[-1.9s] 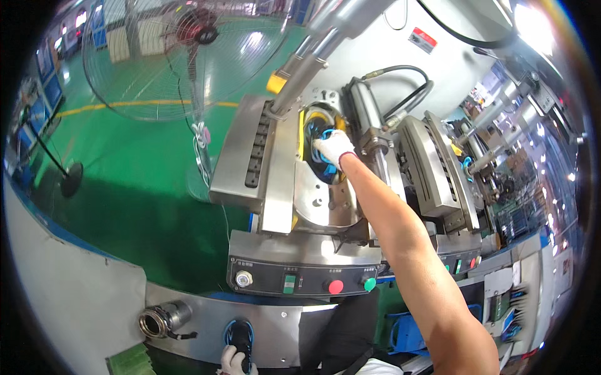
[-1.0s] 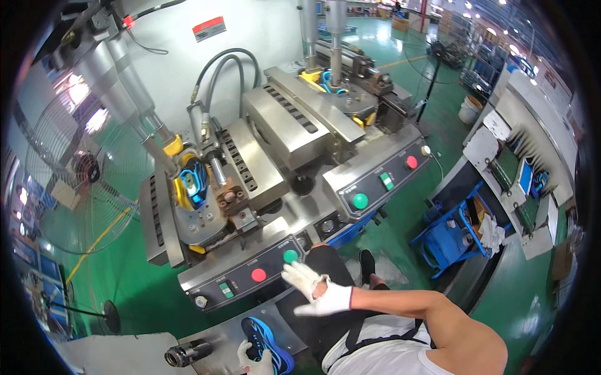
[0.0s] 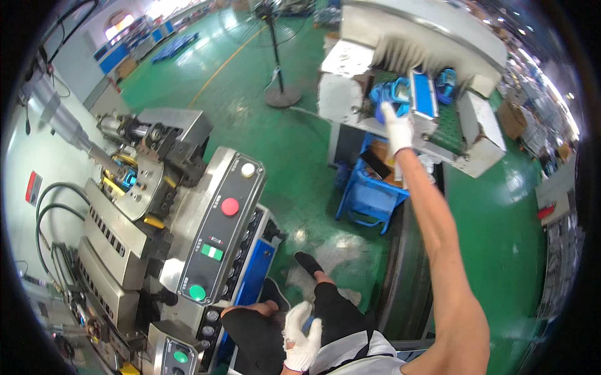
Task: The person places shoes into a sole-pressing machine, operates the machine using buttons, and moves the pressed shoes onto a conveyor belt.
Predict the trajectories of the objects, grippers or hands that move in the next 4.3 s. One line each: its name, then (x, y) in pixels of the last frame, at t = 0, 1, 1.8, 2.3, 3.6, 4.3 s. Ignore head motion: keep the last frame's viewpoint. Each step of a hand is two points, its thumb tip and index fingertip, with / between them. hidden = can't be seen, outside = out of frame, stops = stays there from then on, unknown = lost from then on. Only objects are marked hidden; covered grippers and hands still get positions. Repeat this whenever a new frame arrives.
blue and black sneaker: (392, 96) (396, 66) stops
blue and black sneaker: (126, 176) (126, 176) (126, 176) (126, 176) (146, 188) (126, 216)
blue and black sneaker: hidden outside outside outside (302, 282) (300, 271)
left hand: (317, 321)/(304, 304) outside outside outside (135, 184)/(122, 180) (99, 225)/(93, 211)
right hand: (382, 104)/(402, 107) (242, 343)/(231, 330) (246, 347)/(232, 340) (248, 356)/(234, 347) (317, 306)/(318, 289) (310, 293)/(314, 271)

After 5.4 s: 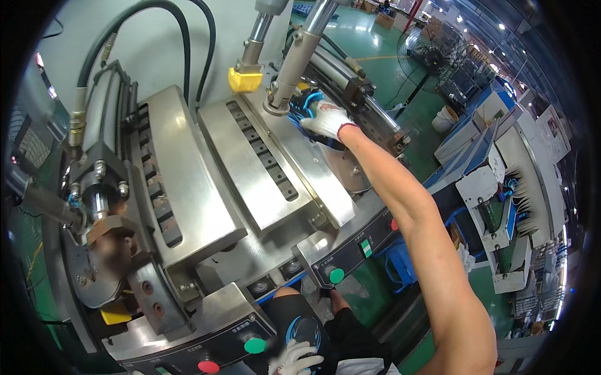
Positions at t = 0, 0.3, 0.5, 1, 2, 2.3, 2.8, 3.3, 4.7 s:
blue and black sneaker: hidden hidden hidden (93, 220) (93, 220) (93, 220) (93, 220) (93, 220) (118, 226)
blue and black sneaker: (303, 337) (305, 355) (321, 362) (366, 354) (518, 243) (519, 230) stops
blue and black sneaker: (306, 108) (323, 76) stops
blue and black sneaker: outside outside outside outside outside outside outside outside (337, 350)
left hand: (307, 369)/(320, 361) (308, 367)/(318, 358) (318, 362)/(324, 351) (346, 341)/(353, 333) (361, 355)/(365, 343) (339, 359)/(341, 352) outside outside (125, 208)/(98, 197)
right hand: (304, 122)/(315, 111) (323, 242)/(333, 194) (304, 273)/(314, 236) (356, 368)/(367, 329) (509, 240)/(509, 249) (502, 248)/(506, 249) (383, 292)/(387, 275) (357, 322)/(348, 303) (353, 366)/(338, 336)

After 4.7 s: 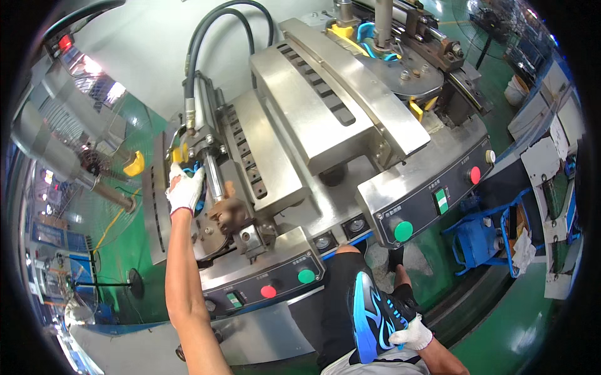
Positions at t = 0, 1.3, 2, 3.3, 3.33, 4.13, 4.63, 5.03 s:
blue and black sneaker: (193, 183) (238, 349) (234, 347) (546, 282) (551, 281) (565, 173) (569, 179) (569, 179)
blue and black sneaker: (377, 317) (182, 182) (171, 172) stops
left hand: (201, 169)/(176, 163) (265, 354)/(248, 348) (262, 354)/(245, 348) (491, 313)/(515, 280) (491, 315)/(516, 288) (395, 322)/(393, 308) (286, 355)/(283, 352) outside
right hand: (386, 337)/(383, 302) (173, 175)/(180, 170) (168, 207)/(179, 167) (486, 292)/(524, 277) (500, 279)/(533, 269) (551, 187)/(552, 186) (350, 292)/(347, 276) (324, 293)/(318, 280)

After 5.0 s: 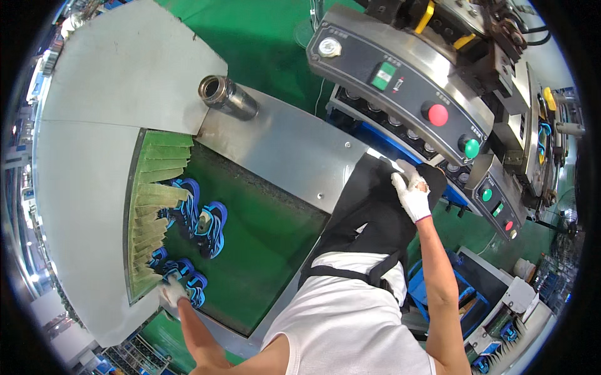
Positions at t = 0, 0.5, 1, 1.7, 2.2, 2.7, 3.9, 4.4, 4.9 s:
blue and black sneaker: (544, 139) (544, 139) (544, 139) (544, 139) (544, 139) (544, 139) (544, 139) (544, 139) (534, 129)
blue and black sneaker: (194, 289) (194, 287) (226, 278) (270, 251) (265, 253) (321, 185) (373, 197) (456, 245) (447, 264)
left hand: (167, 273)/(163, 280) (178, 288)/(177, 291) (221, 274)/(218, 273) (261, 244)/(248, 233) (269, 241)/(262, 227) (290, 219)/(293, 217) (333, 185)/(336, 171) (510, 221)/(533, 215) (539, 118)/(541, 105)
right hand: (394, 176)/(399, 163) (391, 181)/(396, 167) (386, 181)/(391, 167) (390, 182)/(394, 169) (386, 180)/(390, 167) (387, 180)/(390, 168) (377, 214)/(393, 174) (441, 258)/(445, 239) (435, 270)/(426, 265)

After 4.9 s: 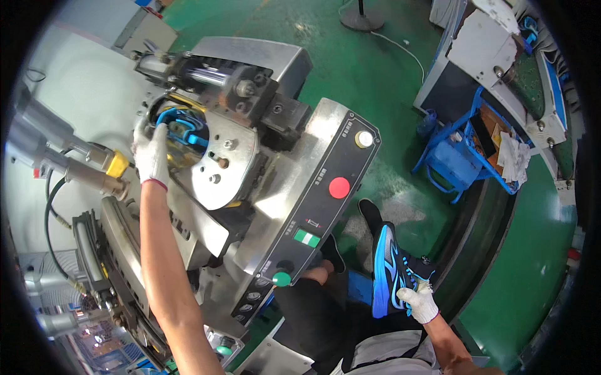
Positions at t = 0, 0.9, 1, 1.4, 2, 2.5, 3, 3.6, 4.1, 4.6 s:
blue and black sneaker: (182, 128) (262, 347) (298, 348) (298, 337) (298, 346) (307, 341) (516, 280) (564, 116) hidden hidden
blue and black sneaker: (398, 272) (358, 273) (305, 238) (169, 123) (135, 111) stops
left hand: (162, 128)/(148, 119) (239, 358)/(226, 355) (288, 355)/(285, 350) (295, 355)/(299, 343) (296, 357)/(296, 343) (299, 337)/(291, 323) (487, 362)/(513, 358) (365, 336)/(364, 326) outside outside
right hand: (398, 292)/(401, 277) (375, 268)/(385, 235) (344, 236)/(354, 204) (170, 122)/(191, 93) (187, 222)/(162, 173) (296, 312)/(288, 275) (480, 328)/(494, 287) (559, 119)/(564, 127) (441, 225)/(445, 208) (335, 309)/(321, 294)

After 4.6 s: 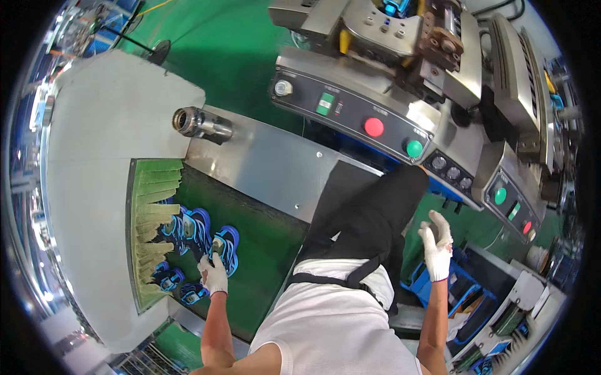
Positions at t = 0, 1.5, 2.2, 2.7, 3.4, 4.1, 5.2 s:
blue and black sneaker: (396, 7) (372, 1) (266, 154) (265, 175) (264, 166) (311, 172) (511, 320)
blue and black sneaker: (224, 250) (404, 239) (446, 131) (394, 2) outside outside hidden
left hand: (213, 255)/(206, 256) outside (249, 170)/(234, 146) (261, 194)/(254, 175) (262, 184)/(253, 165) (288, 187)/(289, 163) (406, 274)/(420, 262)
right hand: (425, 230)/(434, 214) (397, 263)/(408, 238) (443, 159)/(447, 141) outside outside (356, 203)/(386, 165) (517, 316)/(508, 319)

